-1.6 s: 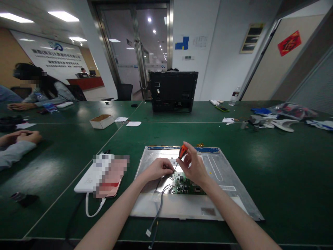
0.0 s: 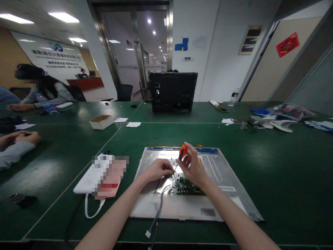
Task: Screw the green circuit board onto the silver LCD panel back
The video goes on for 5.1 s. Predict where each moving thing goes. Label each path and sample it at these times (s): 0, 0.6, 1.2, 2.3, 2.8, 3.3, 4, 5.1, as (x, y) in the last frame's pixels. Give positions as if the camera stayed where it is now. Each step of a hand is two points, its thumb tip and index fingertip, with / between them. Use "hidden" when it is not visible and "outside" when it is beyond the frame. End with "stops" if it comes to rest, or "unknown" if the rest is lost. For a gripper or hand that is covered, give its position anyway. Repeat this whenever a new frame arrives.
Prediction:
orange and black screwdriver: (182, 153) (181, 153) (181, 153) (181, 152) (174, 153) (182, 151) stops
right hand: (179, 162)/(185, 143) (179, 161)/(184, 143) (179, 162)/(185, 142) (180, 161)/(184, 142) (174, 159)/(172, 143) (180, 157)/(183, 140) stops

